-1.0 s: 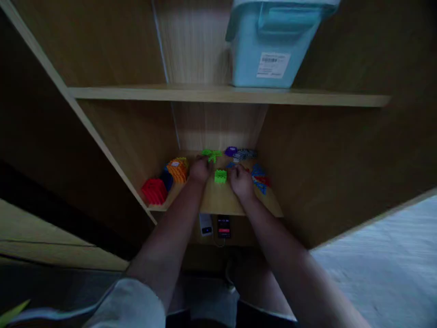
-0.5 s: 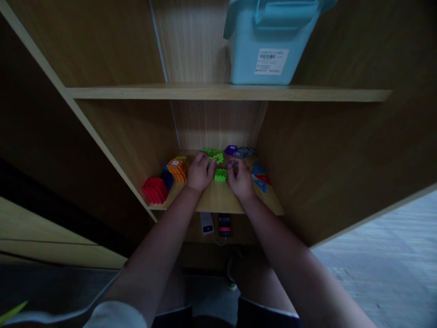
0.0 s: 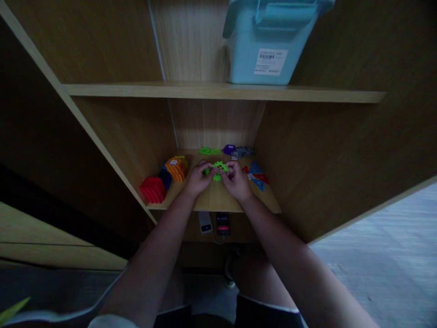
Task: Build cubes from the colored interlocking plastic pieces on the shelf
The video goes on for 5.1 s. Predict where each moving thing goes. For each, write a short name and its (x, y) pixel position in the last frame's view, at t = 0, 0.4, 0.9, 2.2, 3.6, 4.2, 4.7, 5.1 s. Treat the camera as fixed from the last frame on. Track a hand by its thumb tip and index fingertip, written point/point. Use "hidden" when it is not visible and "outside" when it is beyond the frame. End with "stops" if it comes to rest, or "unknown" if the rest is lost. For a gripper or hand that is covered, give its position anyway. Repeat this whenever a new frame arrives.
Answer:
left hand: (218, 169)/(214, 173) (211, 163)/(209, 173) (209, 162)/(209, 171) (210, 169)/(211, 172) stops

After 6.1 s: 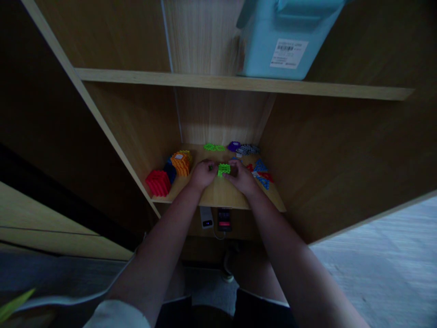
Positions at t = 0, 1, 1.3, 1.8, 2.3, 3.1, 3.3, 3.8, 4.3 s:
green square interlocking tile: hidden hidden hidden hidden (216, 170) (224, 163) (224, 162) (221, 162) (224, 165)
right hand: (222, 174)/(228, 164) (222, 172)/(227, 164) (222, 172)/(228, 164) (223, 170)/(224, 164) (216, 177)/(216, 164) (222, 170)/(226, 156) (224, 170)/(225, 155) (224, 170)/(224, 160) (231, 167)/(226, 162)

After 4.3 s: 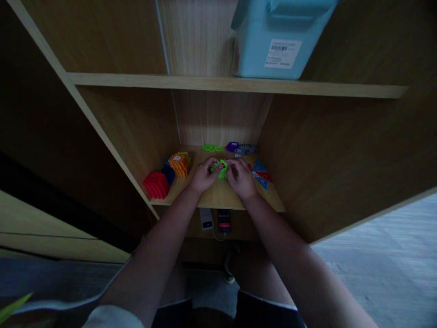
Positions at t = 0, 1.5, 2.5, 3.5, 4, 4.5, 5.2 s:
left hand: (222, 166)/(220, 168) (214, 166)/(215, 170) (214, 167)/(215, 172) (215, 167)/(216, 172) (214, 167)/(215, 172) (207, 158)/(211, 158) (217, 163)/(217, 155)
right hand: (229, 168)/(224, 163) (226, 171)/(228, 164) (227, 172)/(227, 166) (227, 172)/(227, 167) (226, 172)/(226, 167) (219, 175)/(220, 167) (224, 168)/(224, 163)

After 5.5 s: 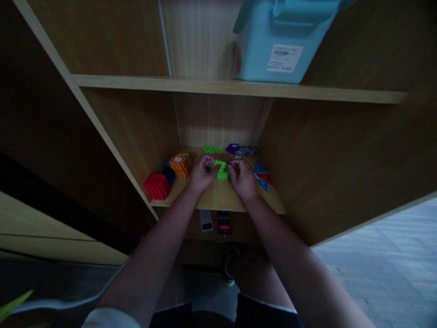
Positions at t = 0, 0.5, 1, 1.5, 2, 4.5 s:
left hand: (219, 166)/(214, 163) (219, 166)/(211, 162) (218, 165)/(211, 163) (210, 163)/(210, 163) (212, 165)/(212, 164) unknown
right hand: (230, 167)/(230, 165) (224, 172)/(223, 163) (222, 174)/(220, 162) (225, 170)/(229, 166) (226, 172)/(229, 167) (193, 197)/(187, 200)

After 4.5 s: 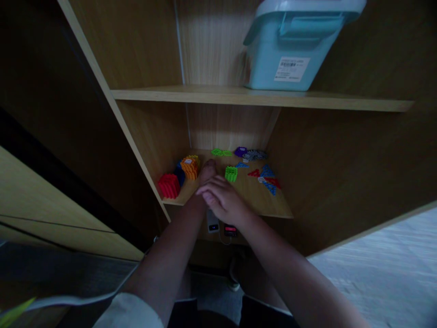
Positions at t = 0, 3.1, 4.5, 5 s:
pair of green interlocking tiles: (224, 153) (226, 163) stops
right hand: (203, 195)/(197, 198) (250, 170)/(247, 173) stops

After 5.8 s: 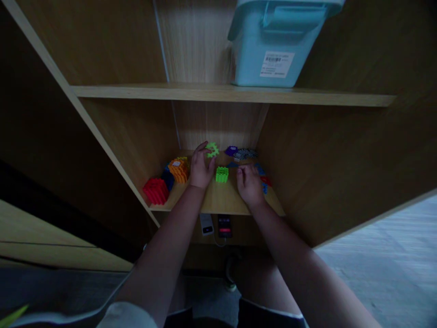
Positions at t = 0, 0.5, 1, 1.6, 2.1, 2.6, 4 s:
pair of green interlocking tiles: (212, 150) (224, 168) (223, 171) (226, 168) (224, 170) stops
left hand: (213, 158)/(211, 152) (224, 175)/(224, 168) (226, 179)/(224, 169) (216, 174)/(215, 162) (218, 178)/(218, 164) stops
right hand: (239, 171)/(236, 172) (229, 178)/(229, 171) (228, 179)/(229, 174) (231, 175)/(237, 173) (230, 173)/(235, 167) (227, 175)/(232, 169) (226, 176)/(230, 170)

